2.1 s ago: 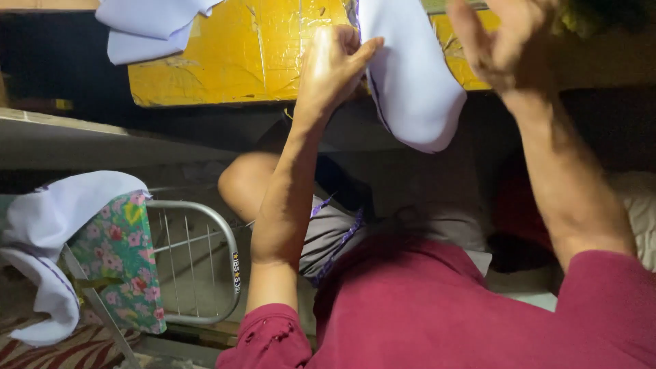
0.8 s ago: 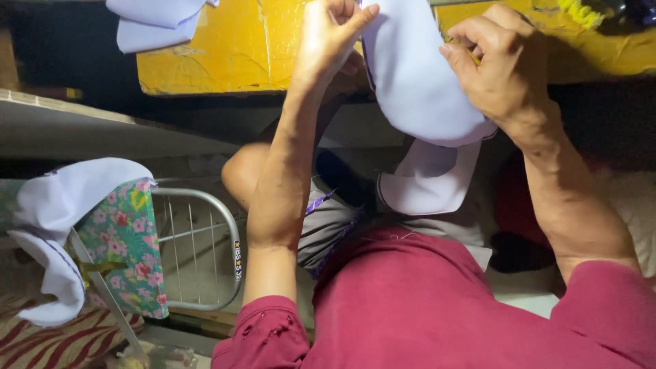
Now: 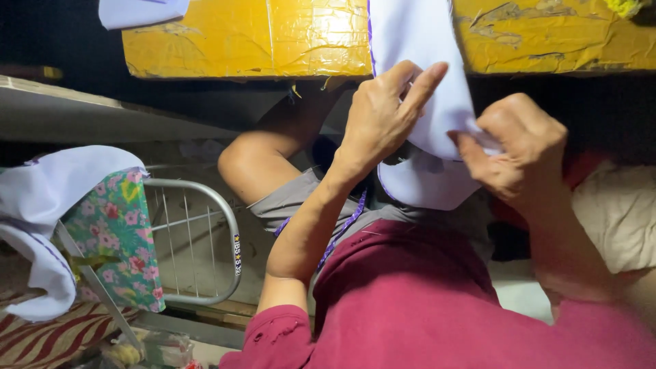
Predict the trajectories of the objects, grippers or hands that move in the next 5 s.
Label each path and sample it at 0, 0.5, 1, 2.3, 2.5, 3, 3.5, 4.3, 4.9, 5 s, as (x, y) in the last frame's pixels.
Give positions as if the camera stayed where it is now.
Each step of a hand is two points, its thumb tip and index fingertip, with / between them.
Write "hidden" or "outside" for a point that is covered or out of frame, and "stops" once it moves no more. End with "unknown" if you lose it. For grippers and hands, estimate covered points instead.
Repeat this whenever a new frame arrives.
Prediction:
white curved fabric piece with purple piping: (436, 97) (428, 105) (424, 90) (419, 74) (422, 74) (420, 80) (416, 68) (415, 36) (446, 73) (445, 80)
left hand: (441, 72)/(412, 103) (430, 80)/(431, 100) (344, 44)/(343, 34) outside outside outside outside outside (357, 52)/(345, 55) (361, 56)/(345, 59)
right hand: (455, 127)/(477, 133) (444, 61)/(441, 69) (455, 30)/(459, 26) (419, 41)/(429, 3) (422, 45)/(433, 2) (423, 45)/outside (416, 26)/outside (492, 102)/(495, 80) (523, 188)/(521, 161) (492, 206)/(495, 177)

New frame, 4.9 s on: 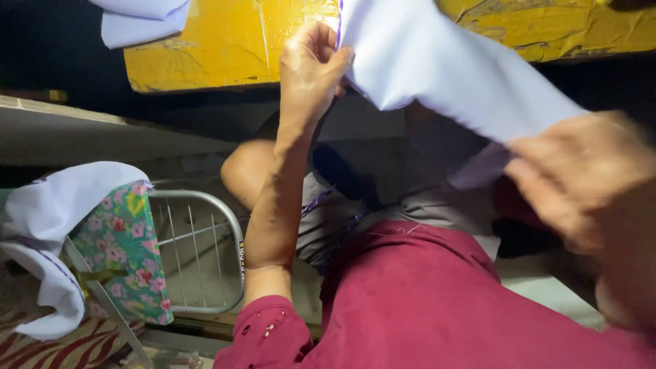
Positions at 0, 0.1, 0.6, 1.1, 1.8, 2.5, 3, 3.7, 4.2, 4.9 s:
white curved fabric piece with purple piping: (436, 62) (436, 69) (410, 33) (393, 53) (404, 53) (406, 46) (419, 31) (443, 40) (393, 28) (391, 28)
left hand: (349, 48)/(337, 51) (353, 51)/(338, 55) outside outside outside outside outside (376, 36)/outside outside outside
right hand: (520, 169)/(515, 142) (491, 190)/(491, 160) (355, 117)/(349, 53) (442, 26)/(444, 23) outside outside (525, 92)/(535, 97) (574, 109)/(591, 89) (423, 13)/outside (419, 17)/outside

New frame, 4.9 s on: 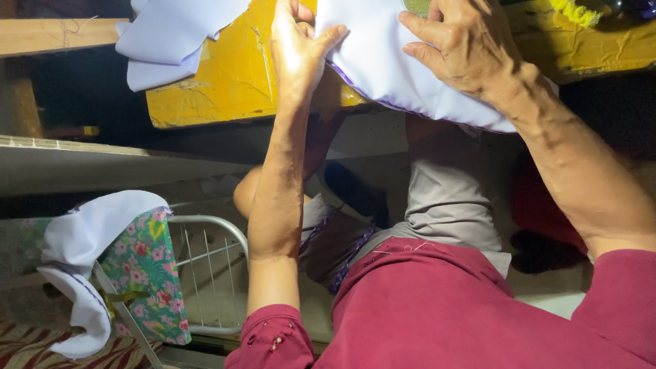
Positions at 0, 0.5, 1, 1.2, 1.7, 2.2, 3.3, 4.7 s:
white curved fabric piece with purple piping: (381, 59) (381, 58) (378, 48) (376, 41) (384, 38) (408, 40) (417, 70) (382, 72)
left hand: (345, 27)/(310, 22) (346, 31)/(312, 24) (344, 25)/(312, 14) (340, 15)/(308, 3) outside (365, 59)/(345, 74) (361, 37)/(330, 38) (344, 27)/(303, 2)
right hand: (406, 49)/(403, 17) (407, 46)/(404, 18) (410, 37)/(403, 14) (404, 32)/(398, 8) (387, 14)/outside (486, 145)/(530, 115) (422, 41)/(415, 9) (408, 73)/(414, 37)

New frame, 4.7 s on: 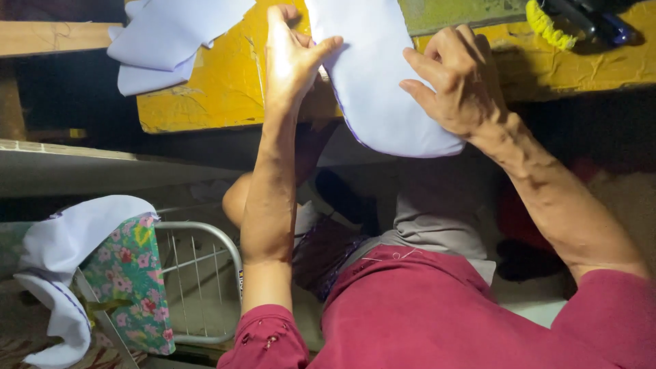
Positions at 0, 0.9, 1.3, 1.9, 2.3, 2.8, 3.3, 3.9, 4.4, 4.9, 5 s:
white curved fabric piece with purple piping: (374, 82) (365, 81) (358, 75) (351, 53) (362, 63) (362, 67) (368, 65) (361, 62) (360, 46) (384, 53) (384, 53)
left hand: (338, 38)/(299, 12) (333, 42)/(298, 17) (323, 22)/(295, 7) outside (334, 57)/(313, 75) (326, 50)/(320, 65) (337, 53)/(322, 65) (332, 49)/(312, 62) (326, 26)/(300, 36) (213, 138)/(203, 112) (224, 154)/(217, 132)
right hand: (400, 84)/(406, 50) (394, 97)/(396, 66) (382, 87)/(388, 56) (372, 60)/(379, 24) (394, 57)/(394, 34) (405, 94)/(425, 84) (415, 36)/(395, 25) (426, 44)/(392, 28) (404, 11)/(389, 3) (474, 96)/(496, 110) (461, 127)/(492, 160)

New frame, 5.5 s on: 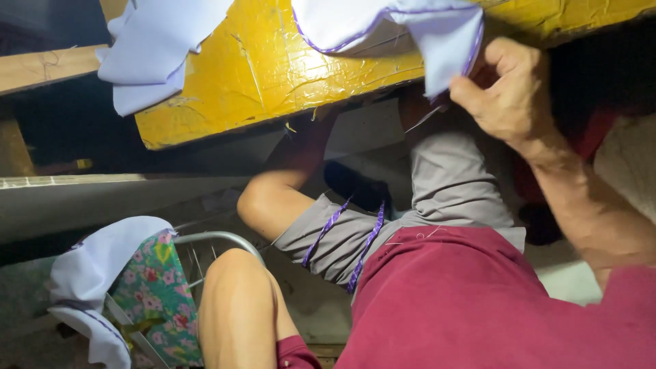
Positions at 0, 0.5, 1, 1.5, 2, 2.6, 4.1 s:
white curved fabric piece with purple piping: (395, 18) (395, 22) (399, 37) (402, 16) (398, 17) (391, 15) (363, 7)
left hand: (244, 174)/(241, 152) (288, 177)/(295, 155) (390, 95)/(373, 54) (408, 47)/(392, 13) (382, 36)/outside (389, 30)/outside (368, 14)/outside
right hand: (452, 76)/(475, 87) outside/(568, 47) (433, 90)/(427, 39) (425, 9)/(447, 16) outside outside (374, 61)/(374, 2)

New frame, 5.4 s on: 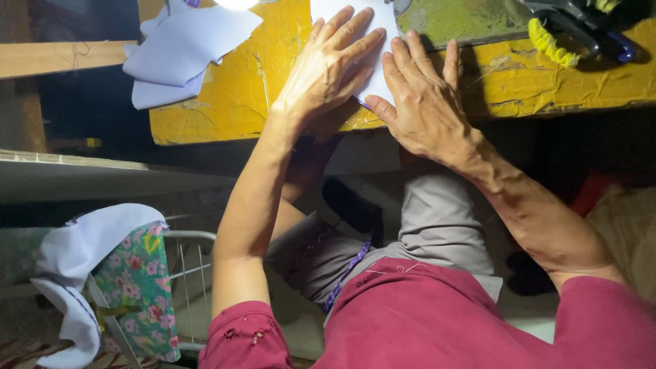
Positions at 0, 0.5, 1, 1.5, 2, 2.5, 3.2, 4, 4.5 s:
white curved fabric piece with purple piping: (371, 49) (370, 26) (387, 55) (384, 56) (383, 55) (385, 54) (378, 47) (377, 32) (380, 38)
left hand: (372, 66)/(383, 30) (364, 51)/(372, 14) (382, 57)/(374, 18) (374, 60)/(378, 29) (378, 61)/(383, 31) (377, 62)/(385, 32) (374, 47)/(383, 25) (360, 25)/(372, 25) (373, 56)/(385, 45)
right hand: (364, 101)/(385, 54) (361, 81)/(380, 38) (434, 49)/(408, 43) (432, 56)/(414, 64) (424, 75)/(394, 75) (429, 57)/(409, 52) (412, 44)/(393, 47) (426, 22)/(390, 22) (438, 52)/(412, 50)

